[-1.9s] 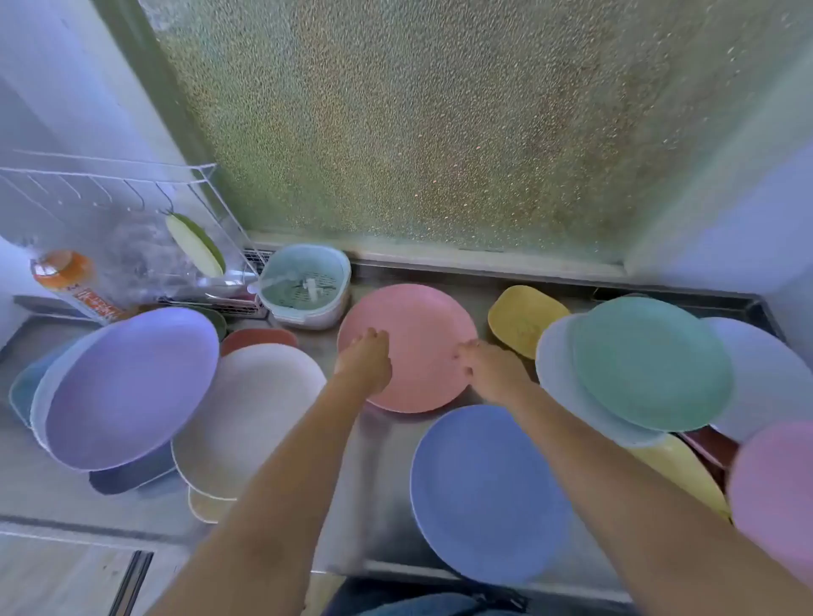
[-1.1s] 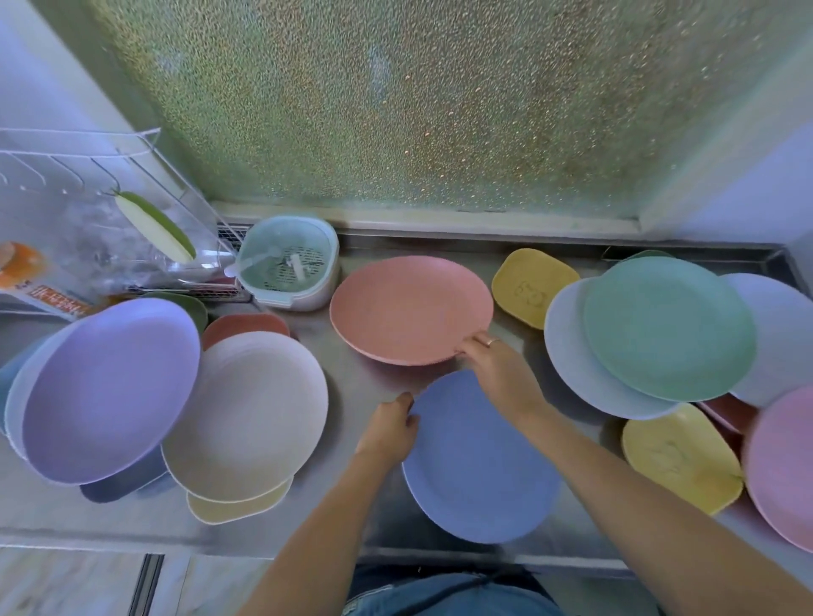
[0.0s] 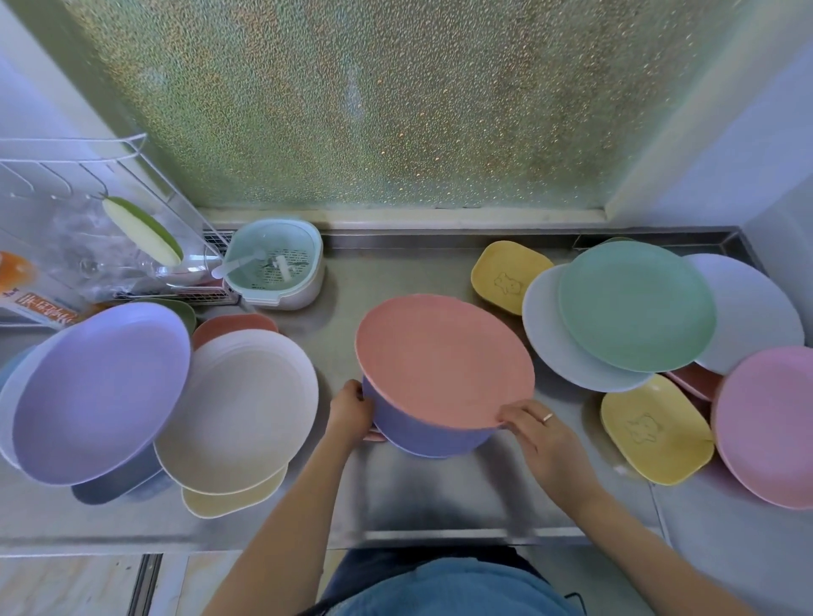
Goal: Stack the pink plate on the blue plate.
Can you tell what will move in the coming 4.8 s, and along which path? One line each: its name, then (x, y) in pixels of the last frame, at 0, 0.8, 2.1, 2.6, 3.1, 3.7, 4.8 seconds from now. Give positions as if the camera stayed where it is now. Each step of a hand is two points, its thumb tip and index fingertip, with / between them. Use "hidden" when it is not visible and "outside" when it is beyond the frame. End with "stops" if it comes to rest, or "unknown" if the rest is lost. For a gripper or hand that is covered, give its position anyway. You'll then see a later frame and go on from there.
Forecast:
large salmon-pink plate: (443, 361) (464, 409) (437, 342) (450, 407) (433, 416) (409, 394) (456, 384)
round blue plate: (429, 413) (380, 327) (417, 356) (426, 328) stops
large purple plate: (100, 394) (100, 394) (100, 394) (100, 394) (100, 394) (100, 393) (394, 367)
left hand: (368, 394)/(373, 398) (368, 383)/(368, 375) (388, 396)/(392, 393) (360, 356)/(392, 363) (361, 431)/(371, 413) (107, 427)/(100, 440) (295, 402)/(304, 385)
right hand: (510, 425)/(497, 417) (536, 492)/(524, 467) (499, 397)/(492, 399) (512, 480)/(506, 473) (507, 443)/(513, 413) (481, 399)/(479, 380) (505, 366)/(489, 363)

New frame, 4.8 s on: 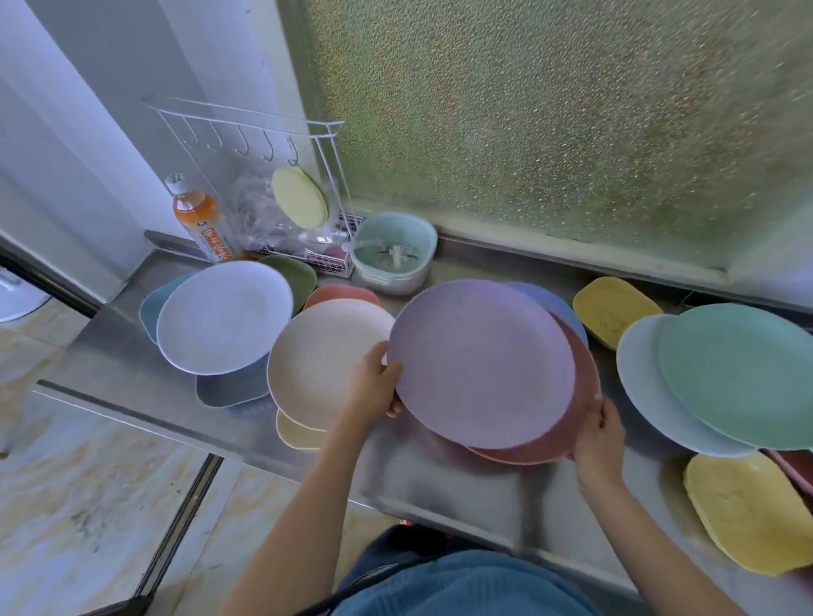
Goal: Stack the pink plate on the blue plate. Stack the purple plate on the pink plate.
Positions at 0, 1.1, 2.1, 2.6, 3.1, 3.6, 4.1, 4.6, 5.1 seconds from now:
round blue plate: (553, 311) (553, 311) (521, 301) (527, 305) (524, 398) (512, 399) (550, 413) stops
large purple plate: (481, 365) (548, 493) (529, 425) (537, 415) (559, 392) (627, 404) (627, 404) (627, 404) hidden
round green plate: (744, 376) (744, 376) (744, 376) (744, 376) (744, 376) (744, 376) (749, 375) (726, 373) (570, 405)
left hand: (393, 367)/(403, 355) (461, 438)/(461, 456) (429, 416)/(430, 428) (432, 413)/(433, 423) (442, 396)/(444, 412) (443, 395)/(439, 355) (477, 404)/(474, 372) (483, 409)/(483, 378) (485, 408)/(484, 377)
right hand: (596, 391)/(577, 386) (617, 500)/(603, 497) (546, 353)/(537, 356) (561, 356)/(555, 355) (560, 477)/(555, 469) (539, 454)/(538, 459) (713, 449)/(700, 416) (715, 429)/(701, 420) (591, 483)/(573, 480)

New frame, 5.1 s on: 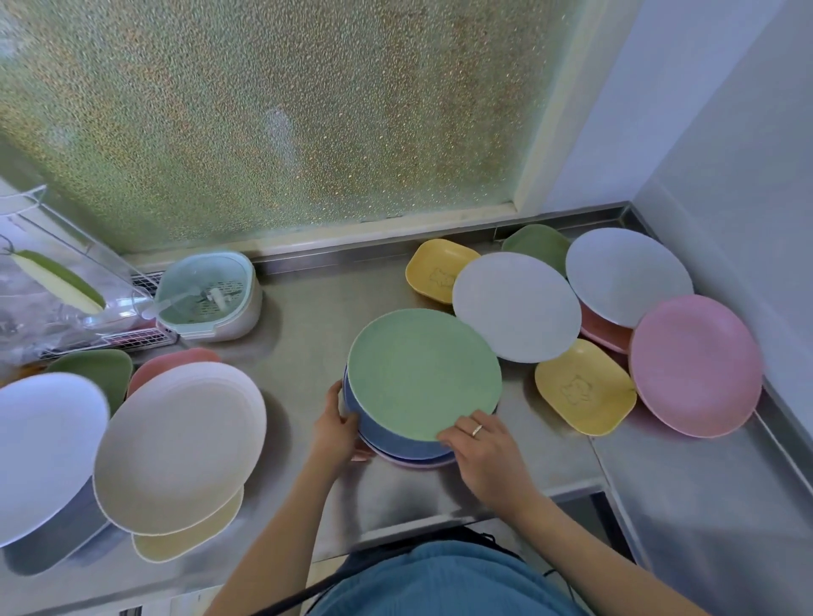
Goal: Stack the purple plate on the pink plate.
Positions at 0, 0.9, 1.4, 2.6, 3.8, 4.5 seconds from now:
round green plate: (424, 373) (399, 397) (401, 395) (395, 393) hidden hidden
round pink plate: (695, 366) (695, 366) (695, 366) (696, 349) (397, 402) (378, 401)
left hand: (357, 412)/(348, 382) (324, 424)/(333, 387) (333, 419)/(324, 379) (493, 396)/(507, 362) (333, 413)/(320, 376) (316, 430)/(301, 389)
right hand: (459, 435)/(446, 440) (449, 470)/(432, 460) (450, 470)/(429, 456) (654, 399)/(641, 380) (460, 416)/(452, 388) (444, 386)/(447, 352)

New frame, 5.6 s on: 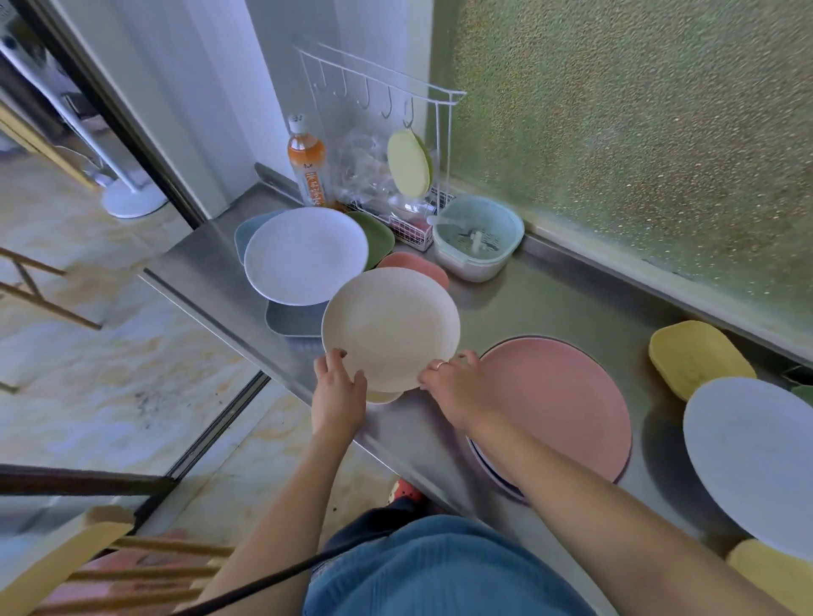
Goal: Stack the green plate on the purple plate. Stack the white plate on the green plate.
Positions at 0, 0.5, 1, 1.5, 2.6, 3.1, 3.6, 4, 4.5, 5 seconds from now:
round beige plate: (390, 329) (434, 343) (542, 397) (539, 414) (531, 407) (531, 407) (531, 407) (531, 407) hidden hidden
round white plate: (306, 255) (306, 255) (306, 255) (306, 255) (306, 255) (311, 263) (329, 259) (441, 331) (535, 402) (553, 415)
left hand: (357, 370)/(344, 355) (372, 348)/(376, 336) (471, 364)/(473, 361) (473, 391)/(477, 352) (357, 314)/(360, 311) (266, 279)/(250, 269) (261, 276)/(271, 298) (390, 290)/(388, 298) (462, 372)/(459, 336) (450, 370)/(452, 331)
right hand: (433, 381)/(426, 386) (481, 400)/(471, 384) (623, 443)/(645, 415) (612, 453)/(638, 421) (451, 343)/(446, 303) (355, 267)/(371, 254) (385, 276)/(375, 275) (526, 327)/(519, 324) (603, 405)/(608, 380) (589, 410)/(607, 387)

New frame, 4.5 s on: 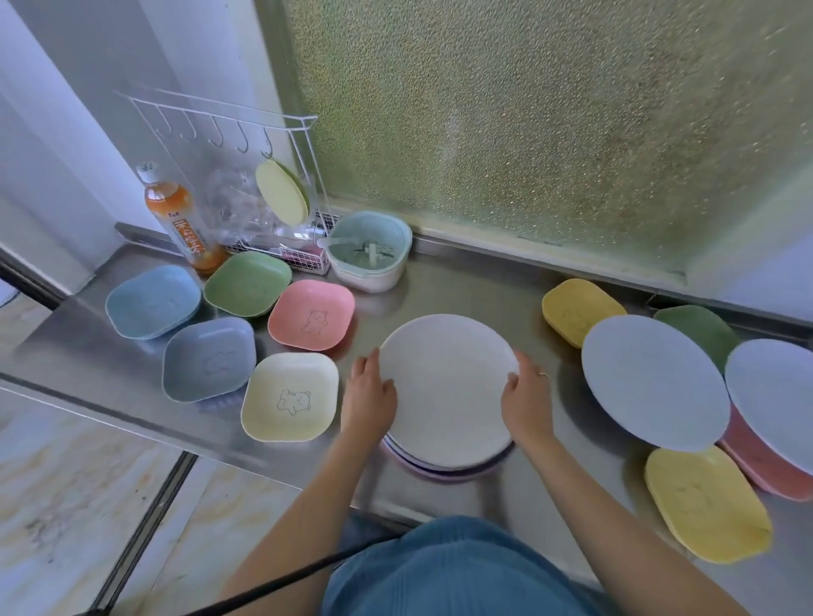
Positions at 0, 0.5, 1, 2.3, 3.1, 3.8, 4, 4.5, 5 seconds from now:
round white plate: (448, 389) (461, 395) (520, 371) (520, 371) hidden hidden hidden hidden hidden
round white plate: (656, 382) (656, 382) (656, 382) (569, 338) (498, 386) (527, 384) stops
round white plate: (777, 400) (777, 400) (777, 400) (777, 400) (777, 400) (777, 400) outside outside (647, 325)
left hand: (385, 382)/(374, 347) (373, 383)/(366, 344) (392, 379)/(384, 356) (431, 375)/(426, 349) (427, 363)/(426, 342) (471, 356)/(465, 330) (473, 355)/(466, 330) (473, 355)/(467, 329) (468, 356)/(463, 336)
right hand: (516, 373)/(515, 349) (507, 381)/(516, 355) (570, 369)/(565, 364) (621, 376)/(606, 384) (563, 384)/(576, 427) (706, 392)/(679, 402) (731, 404)/(716, 400) (736, 406)/(745, 403) (657, 384)/(661, 390)

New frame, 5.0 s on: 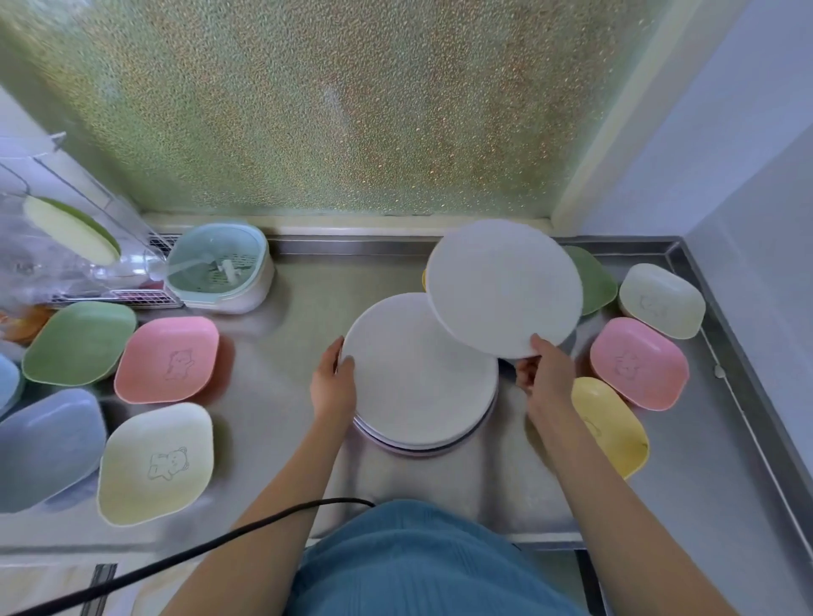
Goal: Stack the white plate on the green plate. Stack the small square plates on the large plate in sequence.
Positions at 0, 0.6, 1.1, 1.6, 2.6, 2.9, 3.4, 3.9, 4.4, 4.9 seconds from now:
round white plate: (504, 288) (417, 371) (419, 371) (388, 375) (321, 390) stops
small cream square plate: (156, 464) (156, 464) (156, 464) (156, 464) (156, 464) (151, 460) (81, 417) (227, 388) (63, 465) (63, 465)
small gray-blue square plate: (47, 448) (47, 448) (47, 448) (47, 448) (47, 448) (52, 445) (51, 443) (69, 443) (125, 392) (281, 372)
left hand: (348, 360)/(342, 339) (346, 368)/(348, 347) (347, 370)/(342, 344) (311, 382)/(304, 355) (89, 467)/(87, 453) (67, 473)/(72, 462) (90, 455)/(96, 459) (104, 486)/(104, 471) (143, 439)/(150, 422) (230, 419)/(223, 380)
right hand: (529, 341)/(532, 347) (483, 364)/(491, 388) (485, 367)/(501, 377) (451, 368)/(464, 381) (212, 408)/(215, 398) (166, 517)/(161, 490) (184, 448)/(150, 440) (306, 429)/(307, 421) (227, 380)/(226, 382) (330, 362)/(332, 359)

